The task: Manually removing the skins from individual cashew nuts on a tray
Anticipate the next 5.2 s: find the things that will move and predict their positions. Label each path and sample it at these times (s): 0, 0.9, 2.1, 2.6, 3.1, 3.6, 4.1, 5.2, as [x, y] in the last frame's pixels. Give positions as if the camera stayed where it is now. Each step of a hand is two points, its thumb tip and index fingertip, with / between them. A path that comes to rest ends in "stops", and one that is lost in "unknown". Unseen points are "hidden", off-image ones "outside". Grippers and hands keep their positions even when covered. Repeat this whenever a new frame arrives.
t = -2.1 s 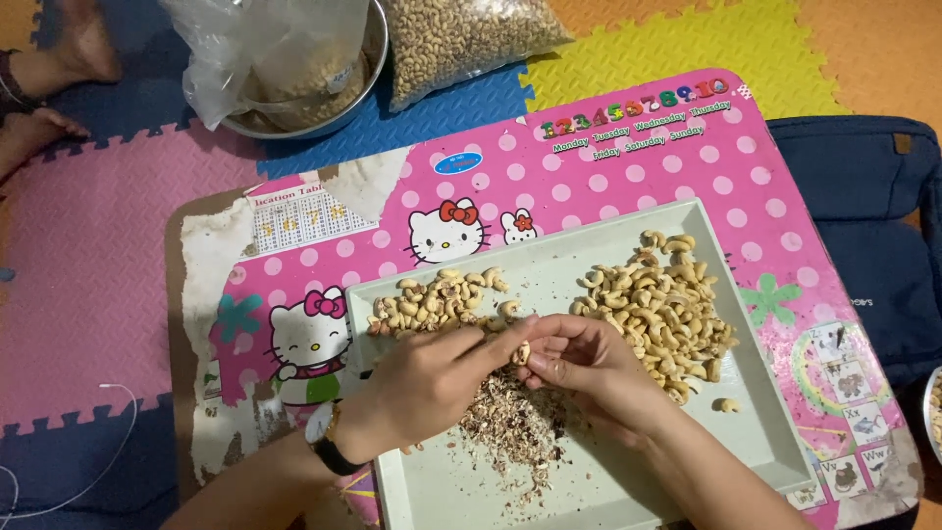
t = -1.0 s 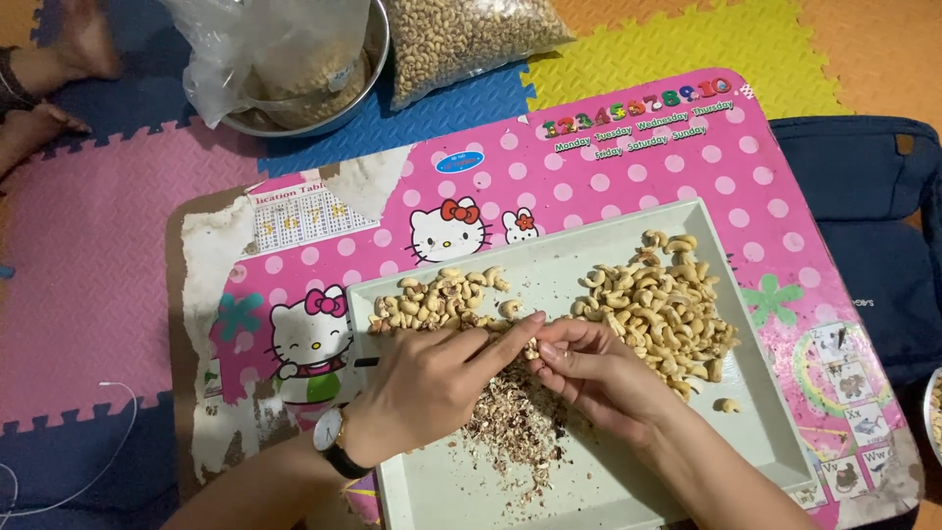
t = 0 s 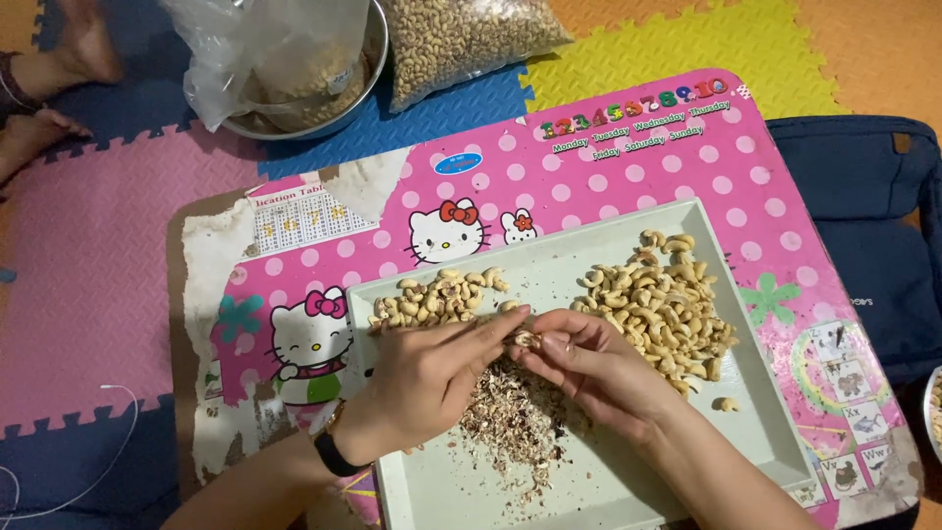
right hand: [547, 345]/[532, 330] [544, 355]/[536, 333] [541, 360]/[537, 343] [542, 356]/[534, 341] [540, 360]/[520, 331] [536, 365]/[522, 335] stops

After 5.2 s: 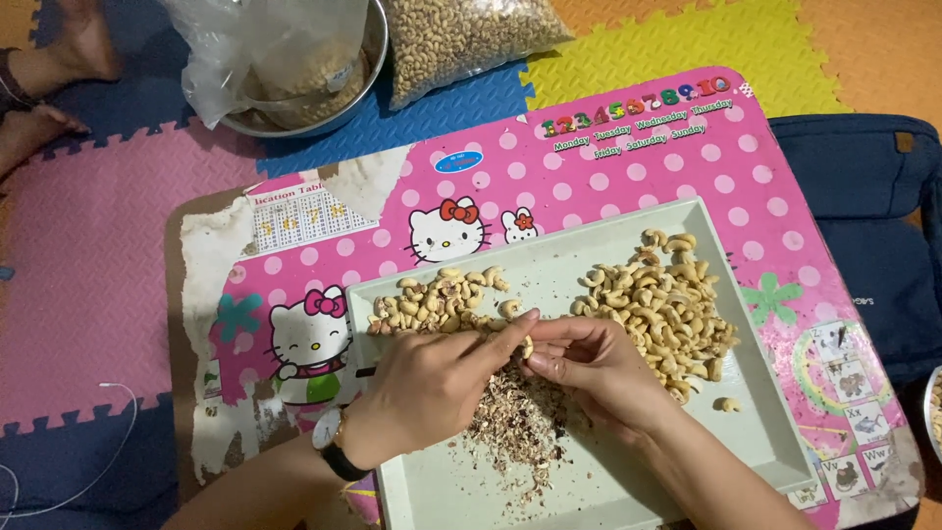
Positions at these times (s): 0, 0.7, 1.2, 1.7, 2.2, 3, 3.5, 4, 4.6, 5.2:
small black-handled knife: [367, 371] [364, 362] [471, 335] [352, 338] [367, 350] [376, 364] [372, 369] [374, 377] [367, 369] [377, 378]
cashew nut: [527, 346] [525, 340] [533, 344] [579, 322] hidden hidden hidden hidden hidden hidden
cashew nut: hidden hidden hidden hidden [494, 311] [537, 336] [534, 345] [526, 345] [525, 347] [540, 337]
left hand: [486, 352]/[530, 309] [485, 332]/[524, 303] [475, 336]/[468, 340] [469, 307]/[464, 301] [487, 315]/[487, 306] [502, 347]/[536, 303] [509, 354]/[539, 306] [488, 344]/[536, 309] [476, 342]/[531, 310] [502, 362]/[537, 312]
right hand: [538, 371]/[524, 340] [535, 354]/[520, 335] [542, 340]/[531, 354] [578, 339]/[567, 314] [533, 355]/[523, 318] [554, 346]/[534, 324] [551, 348]/[532, 331] [547, 347]/[530, 332] [542, 356]/[530, 337] [558, 353]/[543, 321]

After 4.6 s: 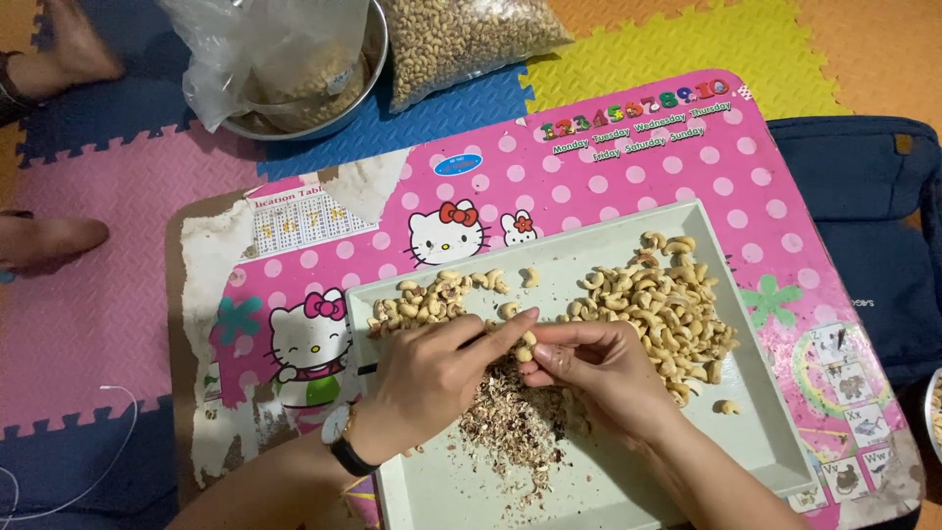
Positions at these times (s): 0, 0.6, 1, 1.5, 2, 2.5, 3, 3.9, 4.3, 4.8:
small black-handled knife: [368, 370] [378, 379] [377, 378] [374, 377] [379, 380] [380, 380] [380, 383] [375, 378] [380, 386] [382, 389]
cashew nut: [525, 347] [540, 338] [538, 345] [538, 342] [545, 353] [542, 354] [542, 353] [533, 351] [536, 338] [534, 336]
left hand: [477, 343]/[532, 311] [503, 362]/[538, 313] [503, 363]/[538, 312] [501, 359]/[533, 313] [509, 367]/[540, 325] [509, 375]/[540, 322] [508, 369]/[541, 325] [489, 358]/[535, 323] [493, 356]/[521, 310] [500, 358]/[525, 309]
right hand: [543, 357]/[530, 338] [559, 353]/[544, 322] [550, 368]/[542, 334] [551, 365]/[538, 329] [554, 367]/[542, 339] [551, 369]/[543, 342] [550, 367]/[543, 343] [545, 362]/[531, 333] [555, 349]/[544, 330] [556, 342]/[545, 325]

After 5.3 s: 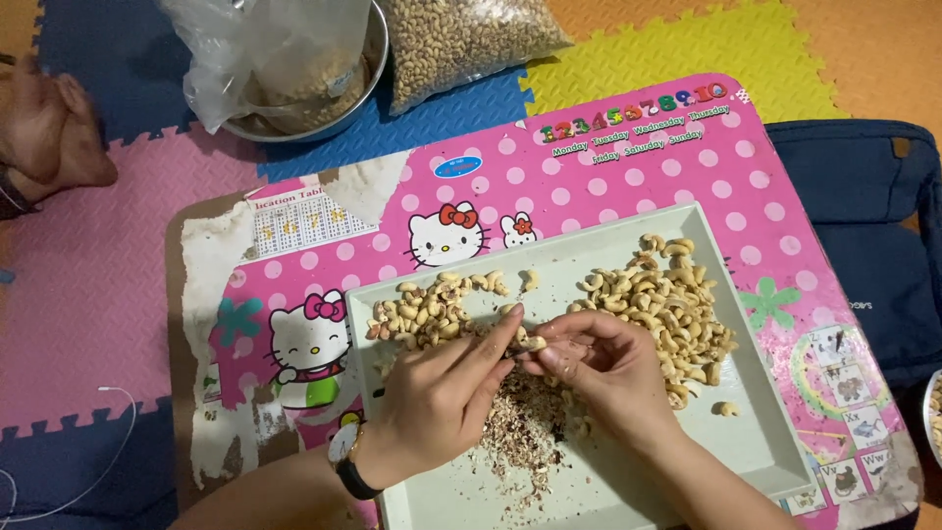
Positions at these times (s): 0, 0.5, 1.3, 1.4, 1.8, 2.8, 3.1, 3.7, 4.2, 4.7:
small black-handled knife: [378, 393] [379, 388] [370, 378] [369, 376] [369, 376] [362, 376] [359, 372] [359, 364] [363, 368] [364, 374]
left hand: [498, 359]/[516, 307] [502, 363]/[520, 307] [501, 362]/[527, 312] [501, 360]/[526, 314] [495, 361]/[528, 315] [482, 358]/[528, 317] [481, 340]/[522, 309] [489, 340]/[526, 316] [494, 355]/[528, 315] [494, 365]/[530, 314]
right hand: [546, 360]/[544, 332] [540, 373]/[548, 353] [540, 372]/[541, 329] [540, 371]/[541, 330] [540, 371]/[540, 330] [535, 376]/[541, 333] [535, 375]/[543, 332] [540, 375]/[531, 338] stops

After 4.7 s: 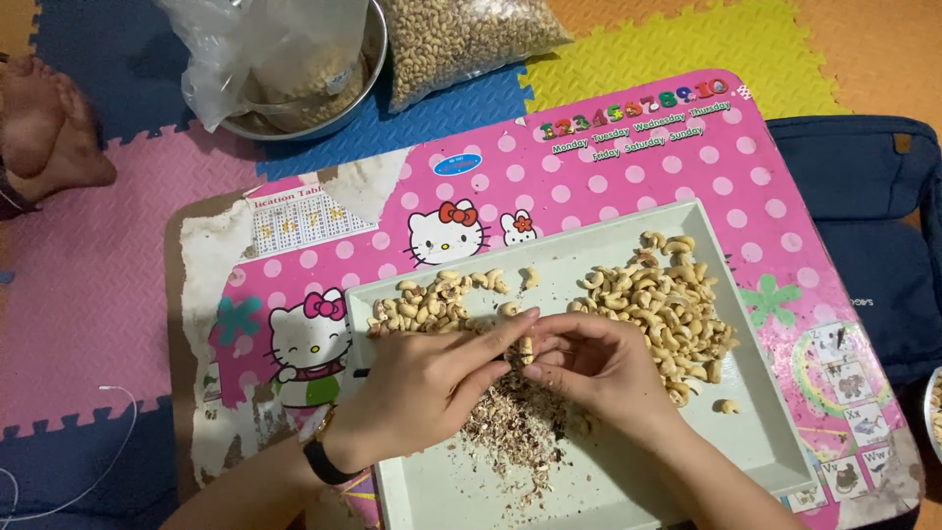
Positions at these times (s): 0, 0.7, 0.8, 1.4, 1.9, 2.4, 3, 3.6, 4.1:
small black-handled knife: [362, 372] [359, 370] [357, 366] [346, 334] [374, 371] [375, 372] [370, 373] [370, 384] [365, 377]
left hand: [494, 364]/[530, 313] [497, 366]/[531, 313] [487, 359]/[526, 315] [466, 302]/[465, 285] [510, 358]/[511, 331] [498, 358]/[534, 312] [486, 363]/[538, 327] [486, 368]/[537, 335] [478, 362]/[536, 335]
right hand: [537, 377]/[531, 335] [535, 378]/[532, 336] [536, 377]/[531, 334] [578, 329]/[563, 311] [528, 362]/[511, 334] [546, 350]/[527, 333] [545, 353]/[531, 338] [543, 363]/[527, 339] [543, 361]/[530, 341]

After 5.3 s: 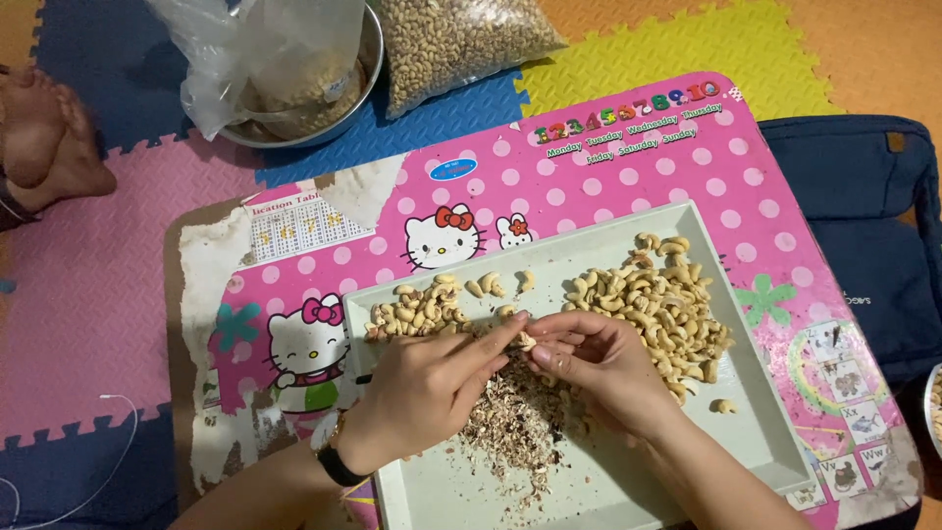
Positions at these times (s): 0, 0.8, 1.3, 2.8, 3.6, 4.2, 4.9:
cashew nut: [525, 342] [525, 344] [525, 345] [532, 355] [529, 351] [530, 361] [531, 361]
left hand: [494, 358]/[521, 313] [493, 360]/[526, 314] [475, 356]/[522, 312] [490, 371]/[538, 336] [499, 367]/[531, 317] [502, 381]/[540, 331] [489, 368]/[533, 326]
right hand: [543, 360]/[535, 331] [535, 364]/[533, 334] [536, 366]/[536, 339] [546, 356]/[531, 339] [544, 355]/[526, 340] [544, 364]/[527, 352] [544, 355]/[534, 356]

